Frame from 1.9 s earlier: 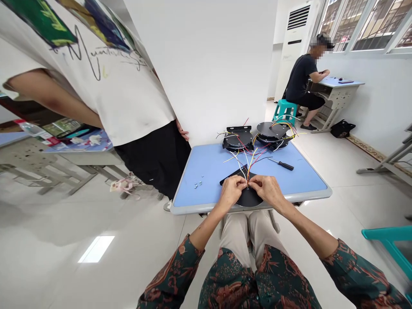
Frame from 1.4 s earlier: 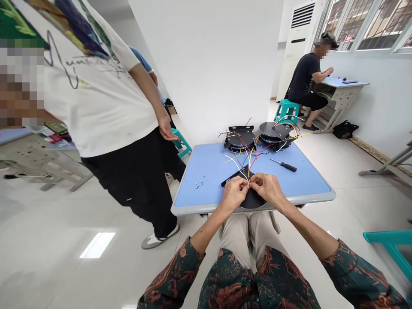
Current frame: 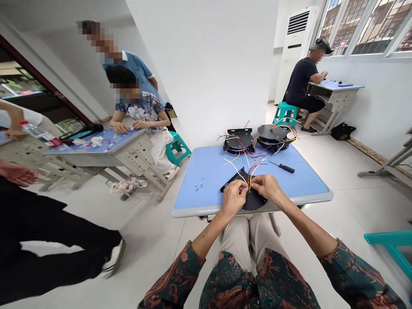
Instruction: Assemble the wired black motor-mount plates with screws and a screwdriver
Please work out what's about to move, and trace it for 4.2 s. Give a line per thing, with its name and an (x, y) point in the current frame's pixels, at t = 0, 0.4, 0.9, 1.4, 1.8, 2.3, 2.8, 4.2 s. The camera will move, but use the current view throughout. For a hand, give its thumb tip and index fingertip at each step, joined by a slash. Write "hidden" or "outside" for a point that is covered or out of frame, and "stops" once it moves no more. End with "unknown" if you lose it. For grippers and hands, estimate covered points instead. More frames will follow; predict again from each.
black motor-mount plate with colored wires: (249, 192) (249, 192) (250, 192) (251, 192) (251, 189) (249, 188) (249, 185) (245, 182)
left hand: (245, 188)/(247, 190) (243, 187)/(245, 188) (248, 190)/(248, 183) (248, 187)/(246, 178) (247, 192)/(246, 186) (251, 207)/(256, 196) (252, 202)/(256, 192) (246, 199)/(252, 189)
right hand: (251, 185)/(250, 187) (250, 186)/(253, 186) (250, 181)/(253, 184) (252, 179)/(254, 183) (271, 183)/(268, 182) (267, 188)/(260, 182) (266, 189)/(261, 182) (254, 175)/(249, 169)

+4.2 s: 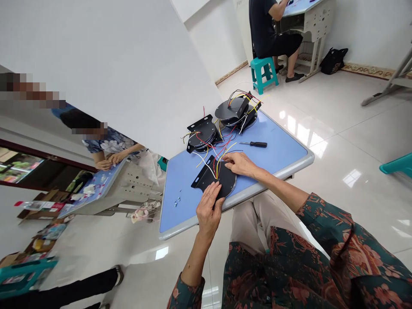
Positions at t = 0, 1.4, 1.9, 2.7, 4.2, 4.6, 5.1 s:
black motor-mount plate with colored wires: (217, 179) (219, 179) (219, 179) (217, 178) (220, 165) (209, 170) (212, 180)
left hand: (222, 197)/(223, 185) (223, 199)/(226, 185) (217, 201)/(227, 187) (221, 203)/(226, 189) (232, 197)/(236, 195) (227, 196)/(229, 184) (224, 199)/(227, 187)
right hand: (227, 165)/(221, 161) (230, 167)/(224, 162) (230, 167)/(225, 164) (228, 170)/(223, 164) (190, 198)/(192, 203) (179, 184)/(179, 190) (173, 181)/(173, 185)

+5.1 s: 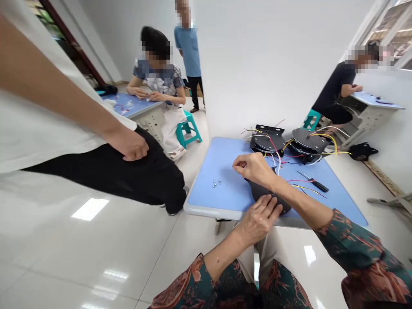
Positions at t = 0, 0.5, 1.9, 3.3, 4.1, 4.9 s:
small silver screw: (234, 167) (284, 209) stops
right hand: (238, 168)/(234, 170) (287, 210)/(283, 210) (286, 210)/(284, 212) (286, 209)/(283, 212) (288, 210)/(285, 210) (284, 209)/(286, 210)

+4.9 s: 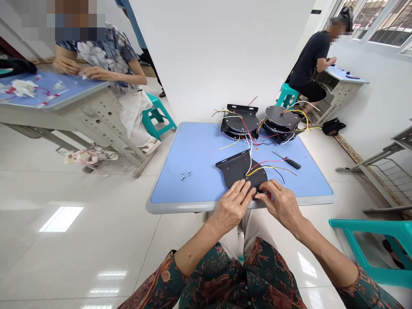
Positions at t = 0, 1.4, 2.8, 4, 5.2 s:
black-handled screwdriver: (288, 160) (288, 160) (293, 182) (271, 185) (274, 180)
left hand: (245, 201)/(255, 189) (245, 200)/(255, 188) (248, 200)/(257, 188) (252, 199)/(256, 182) (259, 190)/(262, 193)
right hand: (257, 191)/(260, 192) (268, 195)/(260, 198) (298, 174)/(295, 169) (265, 186)/(265, 185) (267, 179)/(271, 182)

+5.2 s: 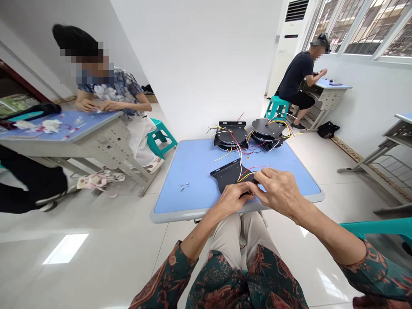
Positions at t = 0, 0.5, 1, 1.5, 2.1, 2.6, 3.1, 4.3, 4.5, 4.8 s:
black-handled screwdriver: (256, 182) (255, 183) (255, 182) (254, 181) (254, 181) (258, 181) (280, 151) (268, 159) stops
left hand: (250, 193)/(253, 197) (249, 194)/(252, 197) (249, 193)/(252, 197) (248, 193)/(251, 198) (248, 194)/(251, 196) (249, 194)/(252, 197) (257, 198)/(260, 194) (234, 173)/(232, 176) (235, 172)/(234, 175) (235, 169)/(233, 173)
right hand: (250, 181)/(256, 184) (252, 177)/(258, 183) (253, 180)/(256, 187) (253, 178)/(257, 182) (257, 182)/(254, 184) (256, 180)/(256, 183) (289, 141)/(291, 150) (266, 155)/(263, 157) (246, 160)/(242, 159) (247, 161)/(245, 165)

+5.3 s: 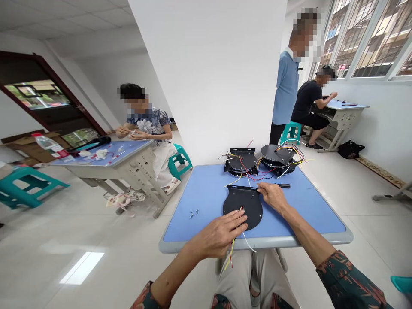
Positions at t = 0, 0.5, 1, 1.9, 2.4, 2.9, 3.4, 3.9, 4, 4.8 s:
left hand: (231, 237)/(251, 228) (255, 247)/(256, 229) (248, 233)/(254, 222) (248, 236)/(254, 227) (249, 234)/(255, 226) (250, 235)/(255, 227) (251, 235)/(257, 227) (252, 234)/(258, 223) (251, 233)/(257, 223) (252, 229)/(256, 223)
right hand: (260, 188)/(258, 193) (256, 191)/(257, 192) (258, 197)/(258, 199) (261, 204)/(264, 203) (262, 203)/(267, 200) stops

